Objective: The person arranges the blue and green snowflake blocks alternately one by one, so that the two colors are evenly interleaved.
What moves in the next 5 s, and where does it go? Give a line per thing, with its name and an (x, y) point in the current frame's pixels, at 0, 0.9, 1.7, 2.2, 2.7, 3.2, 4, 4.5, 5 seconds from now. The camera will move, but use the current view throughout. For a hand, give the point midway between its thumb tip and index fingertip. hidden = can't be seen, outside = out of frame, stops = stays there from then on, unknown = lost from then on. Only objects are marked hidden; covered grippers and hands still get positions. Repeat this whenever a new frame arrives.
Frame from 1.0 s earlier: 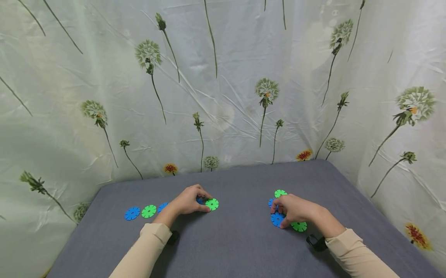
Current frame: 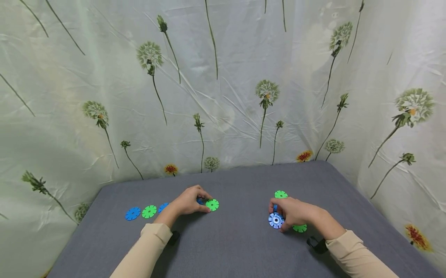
blue snowflake block: (276, 220) (275, 220) (259, 209) (242, 204) (233, 202) (229, 202) stops
right hand: (275, 225) (274, 227) (256, 214) (240, 209) (230, 206) (225, 205) stops

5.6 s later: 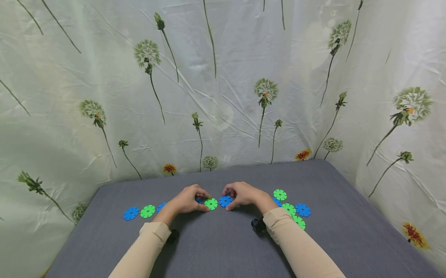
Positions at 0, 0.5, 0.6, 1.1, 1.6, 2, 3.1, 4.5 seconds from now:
left hand: (208, 206) (208, 206) (208, 206) (210, 204) (219, 203) (222, 203) stops
right hand: (222, 204) (223, 204) (223, 203) (248, 193) (276, 193) (279, 195) (279, 195) (276, 191)

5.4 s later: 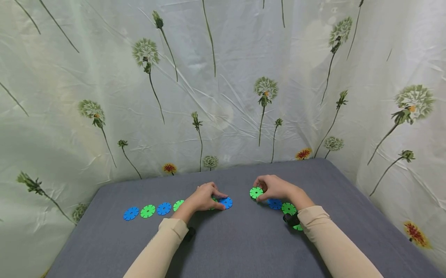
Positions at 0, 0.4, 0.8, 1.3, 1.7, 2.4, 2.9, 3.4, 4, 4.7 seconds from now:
green snowflake block: (256, 193) (248, 198) (245, 200) (244, 201) (244, 202) (240, 201) stops
right hand: (254, 197) (245, 201) (242, 203) (241, 205) (241, 205) (237, 205) (253, 199) (271, 201) (271, 206) (271, 207)

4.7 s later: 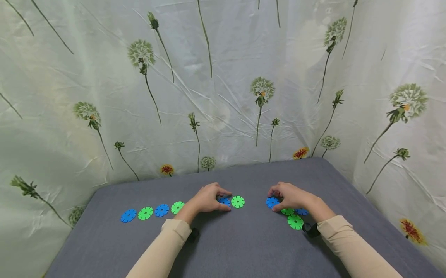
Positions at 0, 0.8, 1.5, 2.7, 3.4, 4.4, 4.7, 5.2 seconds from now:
blue snowflake block: (272, 202) (271, 202) (270, 202) (257, 197) (253, 198) stops
right hand: (269, 207) (267, 207) (267, 206) (253, 201) (249, 202) (249, 201) (250, 199) (265, 200)

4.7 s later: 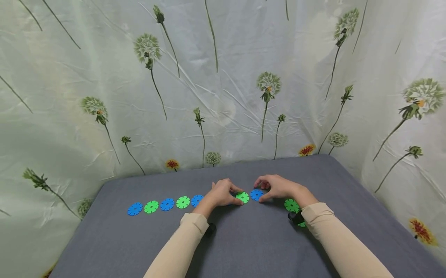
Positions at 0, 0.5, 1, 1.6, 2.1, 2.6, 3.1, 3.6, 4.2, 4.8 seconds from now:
left hand: (242, 199) (242, 200) (242, 199) (247, 197) (252, 198) (254, 198) stops
right hand: (255, 196) (270, 197) (285, 203) (287, 206) (287, 206) (287, 205) (287, 203) (288, 204) (287, 203) (284, 202)

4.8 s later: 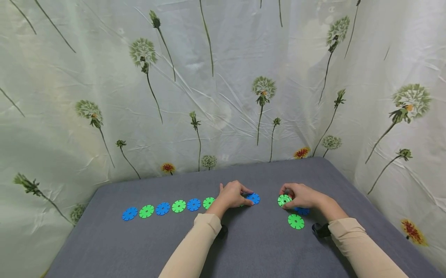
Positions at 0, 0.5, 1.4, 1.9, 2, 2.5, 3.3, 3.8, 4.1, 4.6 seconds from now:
green snowflake block: (284, 201) (284, 201) (276, 196) (272, 195) stops
right hand: (280, 205) (281, 206) (274, 200) stops

